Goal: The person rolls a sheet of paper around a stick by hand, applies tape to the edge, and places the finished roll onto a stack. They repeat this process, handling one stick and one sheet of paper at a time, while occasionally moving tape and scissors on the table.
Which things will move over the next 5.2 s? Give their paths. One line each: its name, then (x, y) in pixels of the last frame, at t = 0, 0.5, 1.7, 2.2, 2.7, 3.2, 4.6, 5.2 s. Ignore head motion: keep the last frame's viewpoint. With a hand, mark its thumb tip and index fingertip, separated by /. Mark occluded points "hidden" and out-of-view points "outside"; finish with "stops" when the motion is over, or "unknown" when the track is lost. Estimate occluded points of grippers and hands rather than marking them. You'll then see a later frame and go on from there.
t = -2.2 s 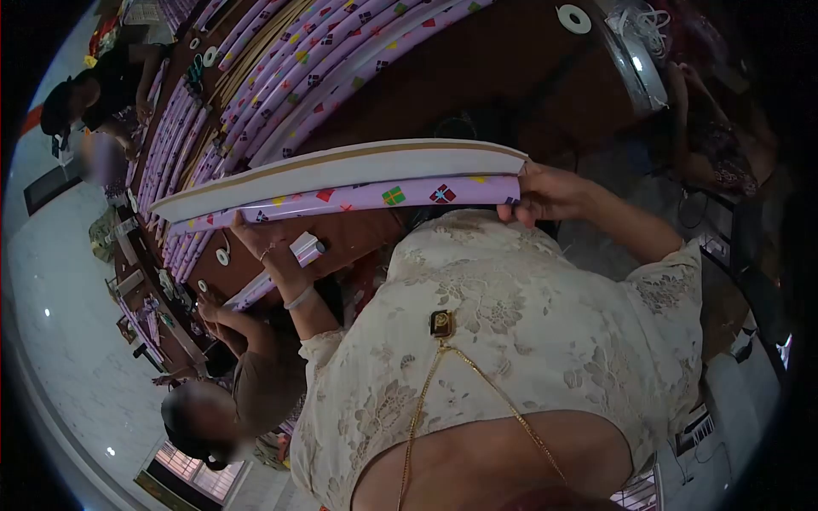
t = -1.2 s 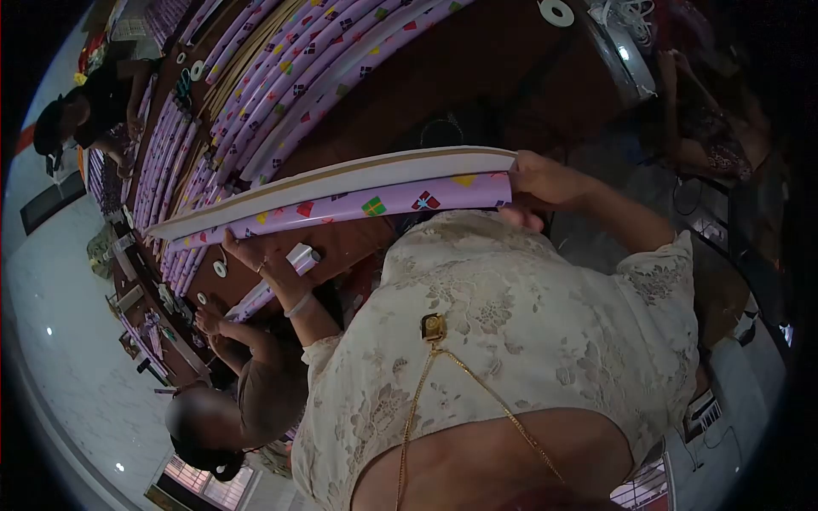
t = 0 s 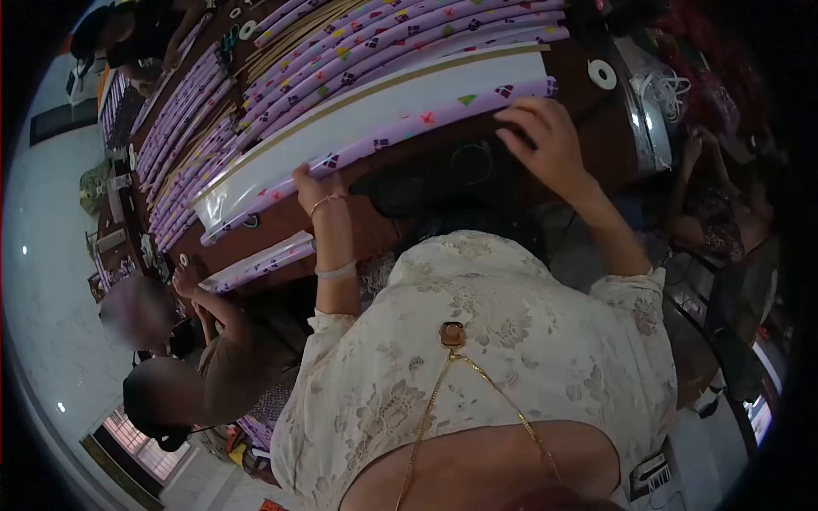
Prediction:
purple patterned wrapping paper roll: (373, 142) (379, 149) (435, 134) (428, 141) (435, 140) (430, 144) (410, 151) (427, 147)
thin flat brown stick: (358, 95) (365, 111) (420, 94) (416, 101) (423, 100) (419, 106) (396, 114) (414, 108)
left hand: (302, 161)/(307, 154) (351, 149)/(358, 147) (335, 181)/(333, 172) (335, 183)/(336, 177) (337, 187)/(337, 173) (336, 188)/(334, 177) (297, 199)/(285, 215) (294, 199)/(272, 206)
right hand: (505, 133)/(506, 110) (446, 138)/(439, 118) (476, 132)/(474, 110) (527, 119)/(518, 102) (532, 120)/(528, 102) (536, 121)/(528, 103) (539, 119)/(529, 102) (547, 120)/(538, 103)

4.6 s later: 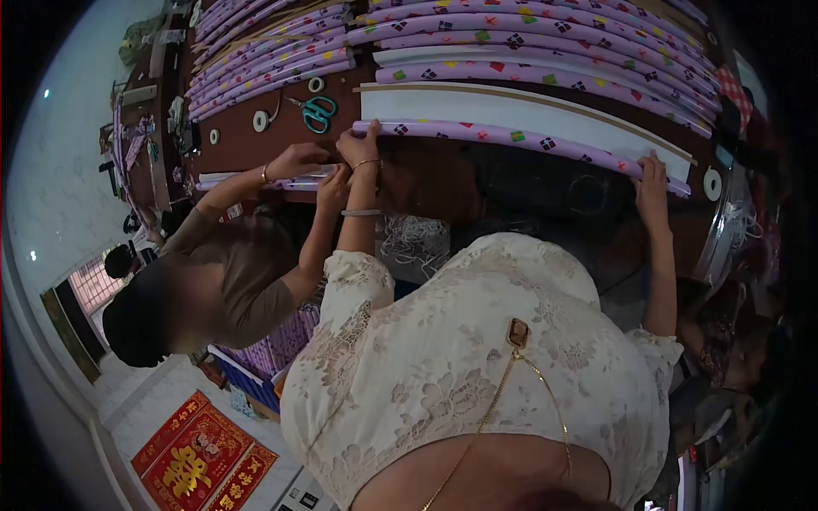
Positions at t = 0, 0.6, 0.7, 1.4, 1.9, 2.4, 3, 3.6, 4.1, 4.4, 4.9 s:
purple patterned wrapping paper roll: (521, 138) (543, 145) (546, 145) (552, 147) (566, 147) (572, 147) (579, 144) (565, 139) (554, 134) stops
thin flat brown stick: (527, 97) (550, 105) (554, 106) (557, 116) (568, 122) (575, 125) (581, 129) (564, 127) (551, 122) hidden hidden
left hand: (378, 122)/(356, 132) (380, 122)/(353, 118) (412, 130)/(392, 112) (418, 141)/(419, 127) (413, 133)/(423, 112) (419, 141)/(420, 122) (418, 130)/(425, 110) (420, 129)/(419, 112) (417, 122)/(422, 104) (414, 120)/(421, 106) (413, 114)/(421, 101)
right hand: (640, 179)/(641, 161) (644, 183)/(648, 166) (644, 183)/(647, 167) (650, 183)/(654, 168) (651, 182)/(657, 170) (654, 186)/(661, 172) (660, 187)/(668, 170) (659, 181)/(663, 169) (660, 174)/(662, 160) (658, 173)/(661, 148) (660, 161)/(662, 138)

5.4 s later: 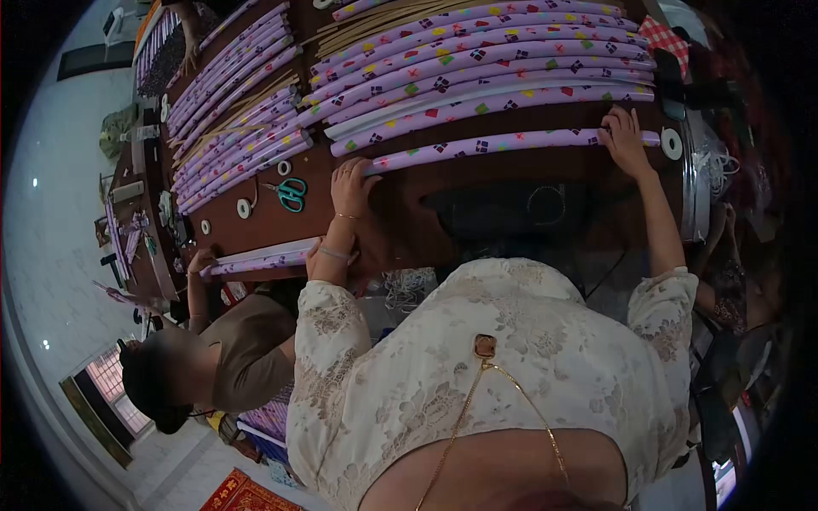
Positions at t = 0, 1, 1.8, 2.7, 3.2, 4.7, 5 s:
purple patterned wrapping paper roll: (496, 143) (489, 127) (498, 128) (504, 136) (499, 136) (449, 119) (440, 42)
left hand: (377, 176)/(370, 162) (377, 161)/(370, 152) (376, 164)/(368, 157) (376, 171)/(365, 164) (372, 169)/(365, 161) (315, 162)/(317, 168) (304, 96)/(297, 101)
right hand: (603, 129)/(607, 120) (582, 122)/(577, 110) (570, 137)/(567, 114) (596, 140)/(594, 118) (587, 131)/(583, 107) (567, 109)/(556, 89) (558, 36)/(546, 13)

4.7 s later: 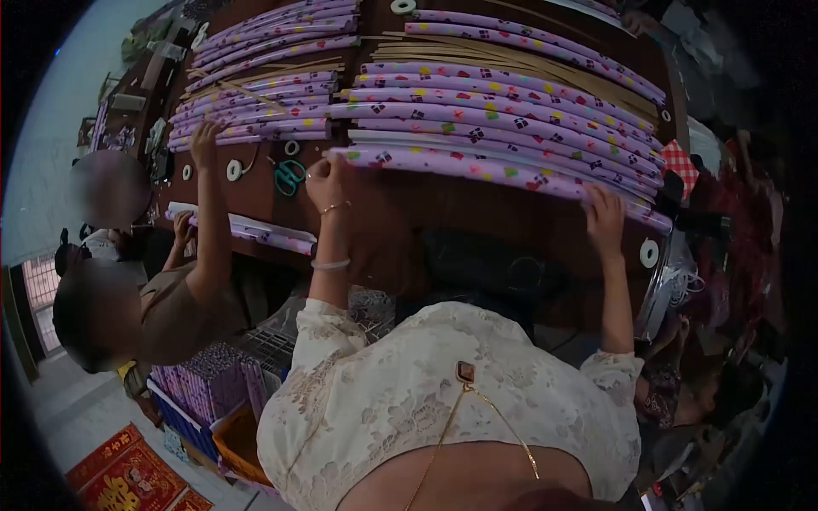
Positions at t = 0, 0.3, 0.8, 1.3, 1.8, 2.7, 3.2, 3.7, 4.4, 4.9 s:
purple patterned wrapping paper roll: (476, 167) (497, 94) (508, 96) stops
purple patterned wrapping paper roll: (509, 166) (509, 166) (510, 177) (503, 182) (493, 189) (495, 202) (495, 209) (488, 212) (497, 215) (502, 215)
left hand: (339, 156)/(335, 162) (357, 86)/(345, 88) (415, 166)/(412, 151) (422, 187)/(422, 167) (409, 180)/(412, 169) (407, 202)/(418, 183) (406, 204)/(412, 191) (401, 210)/(405, 198) stops
right hand: (588, 204)/(588, 185) (608, 141)/(609, 118) (594, 191)/(597, 182) (570, 203)/(576, 184) (556, 214)/(564, 196) (557, 224)/(557, 210) (554, 233)/(558, 219) (556, 234)/(559, 218) (562, 231)/(566, 221) (586, 232)/(589, 222)

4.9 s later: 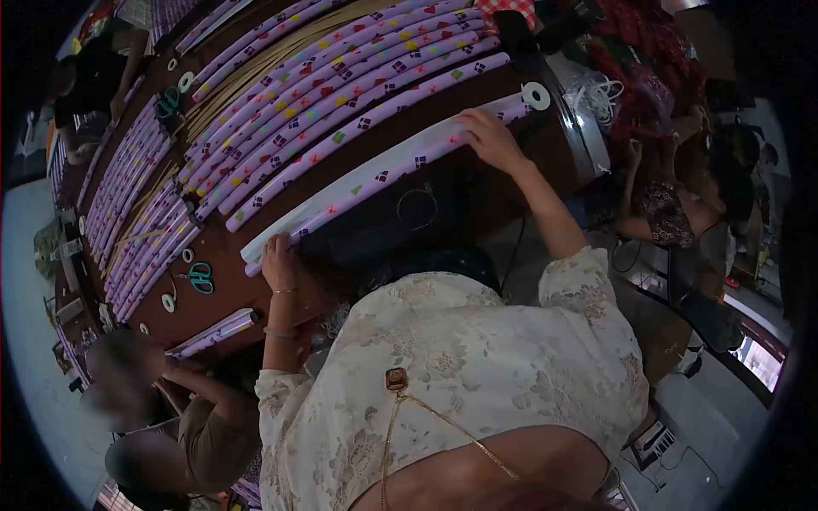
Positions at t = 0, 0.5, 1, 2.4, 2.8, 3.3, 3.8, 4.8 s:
purple patterned wrapping paper roll: (383, 176) (374, 181) (345, 195) (334, 208) (359, 196) (363, 197) stops
white tape roll: (536, 96) (537, 97) (326, 174) (269, 234) (272, 231) (271, 234) (273, 235) (401, 150)
left hand: (291, 248)/(283, 230) (289, 245)/(281, 231) (286, 244)/(275, 228) (249, 247)/(248, 250) (243, 255)/(241, 258) stops
right hand: (463, 134)/(460, 123) (539, 109)/(541, 99) (346, 137)/(323, 162) (297, 226)/(298, 217) (291, 231)/(290, 218) (287, 236)/(286, 222) (288, 235)/(287, 221) (394, 153)/(409, 150)

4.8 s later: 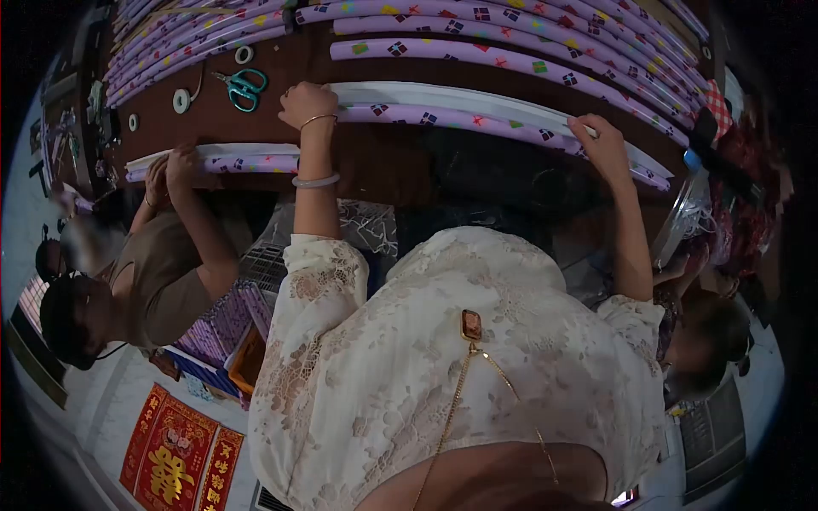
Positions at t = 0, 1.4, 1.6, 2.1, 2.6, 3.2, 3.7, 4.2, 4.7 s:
purple patterned wrapping paper roll: (492, 125) (490, 127) (492, 127) (488, 129) (492, 125) (504, 118) (509, 122) stops
white tape roll: (585, 129) (580, 123) (580, 123) (579, 122) (578, 121) (565, 109) (567, 112) stops
left hand: (325, 88)/(312, 92) (326, 87)/(313, 89) (326, 86)/(314, 89) (329, 86)/(315, 90) (334, 87)/(310, 88) (391, 73)/(392, 65) (418, 83)/(413, 68) (418, 78)/(411, 70) (394, 78)/(379, 69)
right hand: (572, 122)/(576, 127) (563, 117)/(584, 117) (565, 117)/(583, 119) (566, 116)/(582, 115) (565, 115)/(583, 114) (553, 104)/(570, 101) (556, 108)/(573, 104) stops

